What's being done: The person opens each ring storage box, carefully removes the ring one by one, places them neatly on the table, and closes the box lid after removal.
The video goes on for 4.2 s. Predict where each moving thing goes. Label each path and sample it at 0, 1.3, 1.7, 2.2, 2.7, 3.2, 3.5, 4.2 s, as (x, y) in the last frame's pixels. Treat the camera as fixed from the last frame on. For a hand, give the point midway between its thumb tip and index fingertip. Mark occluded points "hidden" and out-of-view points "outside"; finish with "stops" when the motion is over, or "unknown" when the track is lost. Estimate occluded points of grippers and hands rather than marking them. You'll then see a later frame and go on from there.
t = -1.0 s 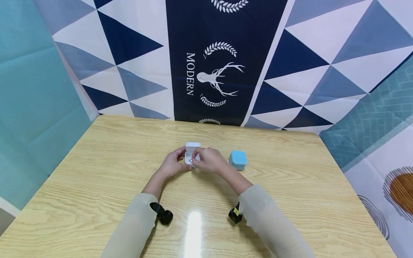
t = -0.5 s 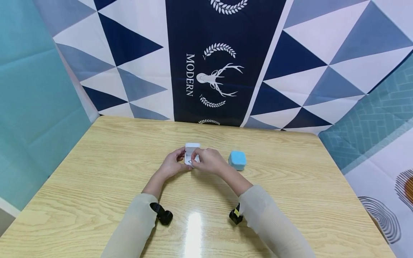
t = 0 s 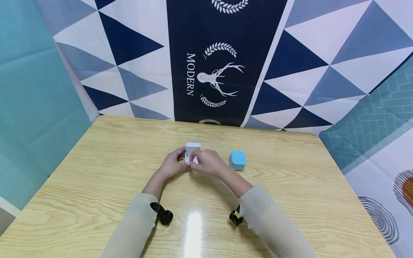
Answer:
small metal ring: (188, 163) hidden hidden hidden hidden hidden hidden (180, 180)
right hand: (198, 163) (196, 167) (195, 168) (194, 170) (193, 172) (191, 175) stops

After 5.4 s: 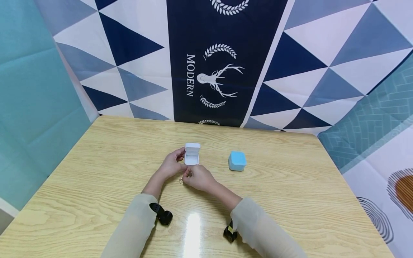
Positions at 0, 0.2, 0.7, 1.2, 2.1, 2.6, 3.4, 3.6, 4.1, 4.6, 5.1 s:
right hand: (192, 180) (192, 181) (192, 181) (191, 177) (201, 164) (206, 153) (207, 146) (207, 145) (205, 144) (204, 143) (202, 142)

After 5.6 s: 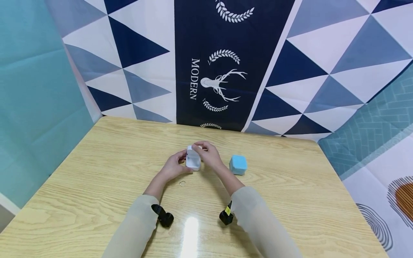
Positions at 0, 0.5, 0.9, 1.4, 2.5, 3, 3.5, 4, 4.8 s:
right hand: (200, 145) (198, 146) (198, 147) (198, 148) (198, 151) (198, 152) stops

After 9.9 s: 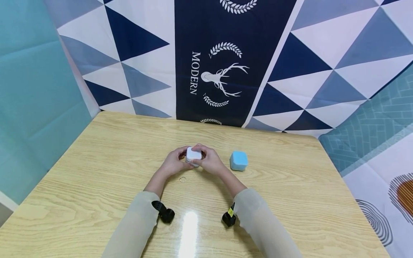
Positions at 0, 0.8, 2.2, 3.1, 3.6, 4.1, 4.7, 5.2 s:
left hand: (199, 156) (199, 156) (200, 155) (197, 147) (203, 146) (212, 147) (225, 150) (234, 155)
right hand: (197, 155) (197, 156) (202, 150) (213, 145) (225, 143) (236, 142) (244, 144) (252, 147)

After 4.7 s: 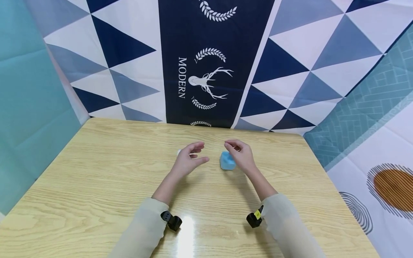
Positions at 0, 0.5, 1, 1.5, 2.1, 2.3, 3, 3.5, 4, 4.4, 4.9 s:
left hand: (213, 150) (222, 154) (227, 158) (229, 159) (229, 159) (230, 159) stops
right hand: (231, 143) (239, 146) (243, 150) (245, 153) (243, 156) (242, 157) (238, 160) stops

